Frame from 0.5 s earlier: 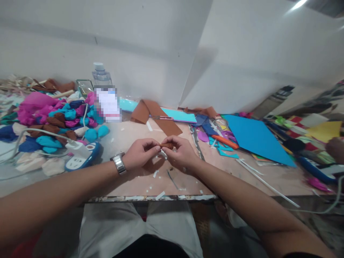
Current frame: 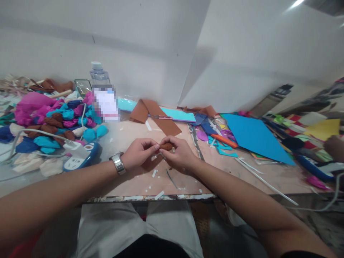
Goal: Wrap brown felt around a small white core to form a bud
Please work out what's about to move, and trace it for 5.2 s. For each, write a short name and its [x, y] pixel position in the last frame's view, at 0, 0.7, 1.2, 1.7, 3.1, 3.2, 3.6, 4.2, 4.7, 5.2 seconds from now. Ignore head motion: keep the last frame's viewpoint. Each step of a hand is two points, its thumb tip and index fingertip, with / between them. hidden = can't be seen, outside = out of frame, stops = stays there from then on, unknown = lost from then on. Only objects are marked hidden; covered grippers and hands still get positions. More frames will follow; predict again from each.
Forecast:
small brown felt bud: [167, 146] [166, 146] [167, 146] [167, 144] [166, 146] [166, 145] [167, 144] [167, 143] [170, 139] [115, 115]
left hand: [161, 145]/[159, 151] [161, 147]/[161, 149] [161, 146]/[161, 149] [161, 146]/[160, 148] [161, 145]/[159, 151] [162, 145]/[159, 151] [162, 143]/[159, 150] [162, 144]/[158, 152] [162, 145]/[161, 152] [163, 161]/[165, 162]
right hand: [162, 150]/[160, 147] [159, 148]/[160, 146] [159, 148]/[161, 146] [159, 148]/[163, 140] [159, 150]/[160, 146] [159, 149]/[160, 146] [158, 150]/[160, 143] [160, 149]/[163, 139] [161, 146]/[167, 131] [109, 125]/[105, 113]

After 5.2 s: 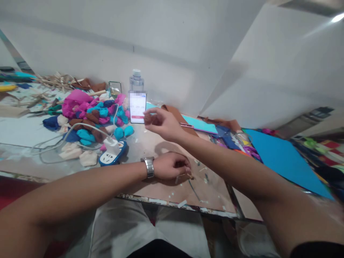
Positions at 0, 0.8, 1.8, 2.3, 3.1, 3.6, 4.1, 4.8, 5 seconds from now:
small brown felt bud: [152, 120] [94, 119] hidden hidden hidden hidden hidden hidden hidden
long brown felt sheet: [175, 116] [175, 116] [175, 116] [175, 116] [178, 130] [169, 151] [167, 178] [170, 173] [168, 174]
small thread snips: [185, 125] [185, 125] [178, 122] [199, 132] [212, 138] [212, 172] [201, 148] [218, 138] [218, 138]
right hand: [146, 127]/[144, 116] [103, 122]/[98, 117] [175, 127]/[177, 122] [192, 137]/[195, 132] [201, 142]/[197, 130] [218, 194]/[192, 179] [197, 137]/[186, 147] [205, 136]/[205, 124] [201, 138]/[204, 126]

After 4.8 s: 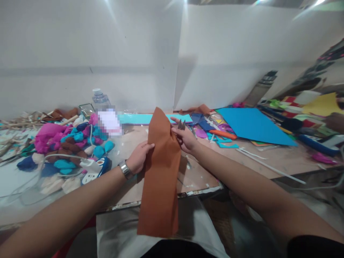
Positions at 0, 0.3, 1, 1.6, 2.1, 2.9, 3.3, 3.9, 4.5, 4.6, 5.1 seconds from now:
long brown felt sheet: [161, 172] [160, 174] [163, 162] [161, 153] [164, 148] [160, 144] [155, 143] [155, 144] [156, 143] [157, 140] [159, 137]
small thread snips: [181, 128] [182, 128] [178, 131] [179, 131] [180, 131] [180, 126] [175, 134] [179, 169] [175, 168] [176, 167] [175, 172]
left hand: [157, 145]/[160, 143] [158, 146]/[151, 134] [153, 145]/[144, 131] [150, 143]/[144, 129] [159, 149]/[155, 139] [156, 148]/[149, 135] [152, 147]/[146, 134] [149, 143]/[146, 135] [152, 140]/[130, 131] [152, 140]/[131, 131] [167, 149]/[164, 157]
right hand: [171, 129]/[171, 119] [170, 133]/[172, 121] [168, 130]/[168, 129] [168, 137]/[169, 133] [170, 132]/[172, 130] [180, 120]/[174, 126] [173, 125]/[168, 130] [171, 158]/[171, 182] [174, 164]/[169, 177] [175, 164]/[166, 175] [175, 169]/[164, 182]

